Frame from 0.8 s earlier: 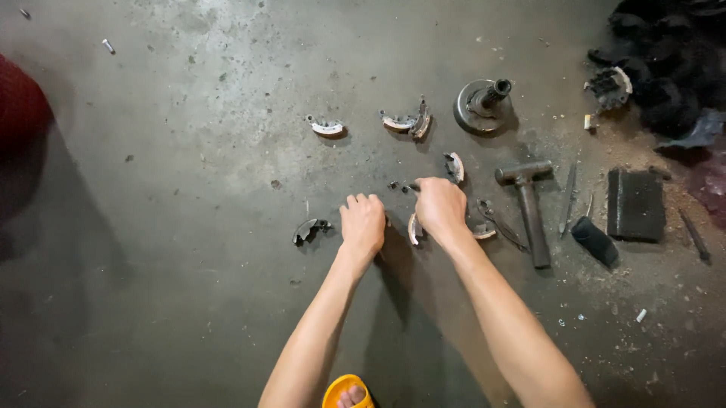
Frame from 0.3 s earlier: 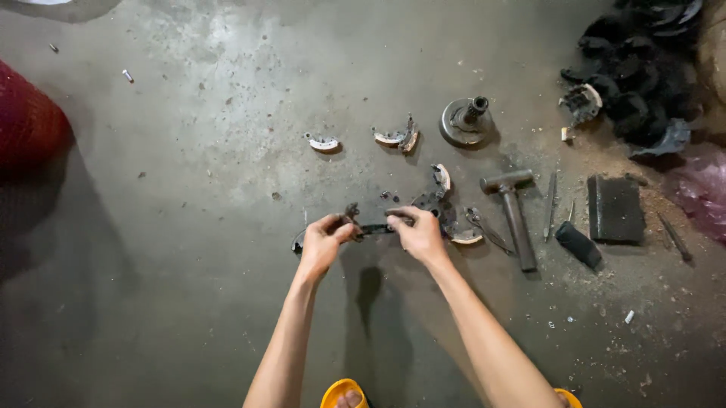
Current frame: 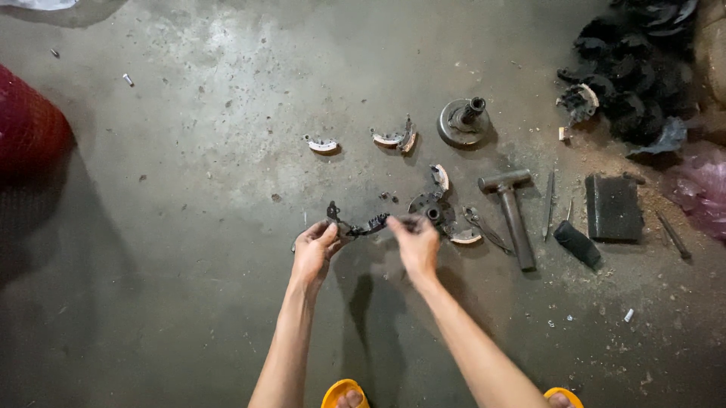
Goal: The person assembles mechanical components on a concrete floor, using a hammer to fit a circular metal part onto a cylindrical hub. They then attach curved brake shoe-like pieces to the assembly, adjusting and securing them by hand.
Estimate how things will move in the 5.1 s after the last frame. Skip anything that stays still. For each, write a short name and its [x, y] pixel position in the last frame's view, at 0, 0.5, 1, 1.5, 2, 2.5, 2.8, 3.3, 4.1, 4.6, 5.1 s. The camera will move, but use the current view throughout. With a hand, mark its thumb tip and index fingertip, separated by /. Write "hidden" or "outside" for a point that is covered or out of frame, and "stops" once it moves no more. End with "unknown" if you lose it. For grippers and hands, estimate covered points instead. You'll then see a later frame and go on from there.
dark curved clutch shoe: [375, 223] [388, 213] [385, 223] [384, 227] [375, 224] [369, 235] [353, 218] [351, 220] [335, 224] [347, 254] [313, 197]
thin metal rod: hidden hidden [400, 273] [398, 265] [395, 258] [392, 250] [413, 260] [392, 261] [392, 229] [401, 218] [410, 208]
left hand: [336, 226]/[334, 221] [355, 232]/[350, 223] [350, 232]/[344, 229] [353, 241]/[340, 221] [367, 241]/[365, 226] [373, 238]/[366, 231] [354, 232]/[349, 224] [356, 232]/[336, 216] [337, 233]/[330, 212] [351, 276]/[349, 248] [316, 207]/[306, 195]
right hand: [384, 220]/[395, 222] [368, 229]/[379, 226] [370, 243]/[379, 234] [376, 244]/[384, 232] [378, 234]/[381, 227] [375, 208]/[379, 211] [378, 214]/[381, 205] [365, 223]/[367, 223] [355, 232]/[358, 230] [339, 273]/[363, 264] [403, 209]/[404, 208]

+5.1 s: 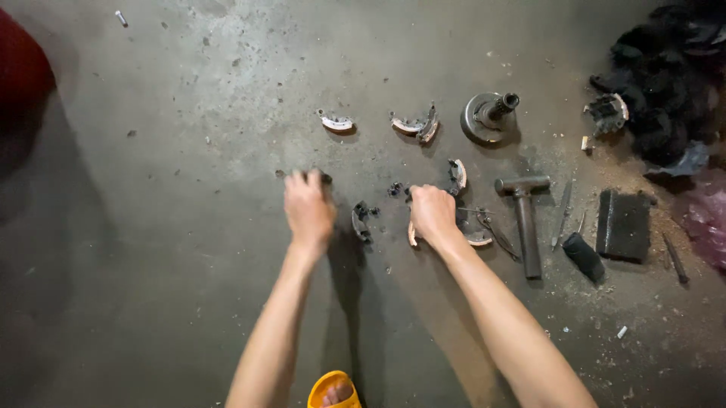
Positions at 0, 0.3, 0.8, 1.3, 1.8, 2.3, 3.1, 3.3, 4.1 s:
dark curved clutch shoe: [360, 222] [362, 219] [351, 237] [353, 246] [362, 251] [327, 233] [257, 223] [232, 219] [251, 260]
dark curved clutch shoe: [321, 180] [315, 183] [315, 183] [315, 183] [315, 183] [315, 183] [315, 183] [308, 193] [329, 205]
thin metal rod: [423, 202] [427, 197] [402, 203] [421, 214] [431, 221] [414, 248] [387, 291] [387, 291] hidden
left hand: [327, 192]/[318, 178] [366, 232]/[352, 227] [357, 218]/[356, 196] [361, 220]/[354, 203] [371, 240]/[360, 220] [349, 241]/[341, 222] [308, 241]/[295, 223] [310, 241]/[289, 215] [284, 281]/[282, 263]
right hand: [416, 203]/[417, 202] [432, 203]/[432, 203] [402, 210]/[400, 206] [385, 222]/[389, 220] [382, 230]/[385, 232] [411, 208]/[416, 203] [345, 210]/[336, 194] [300, 187]/[294, 193] [326, 229]/[316, 223]

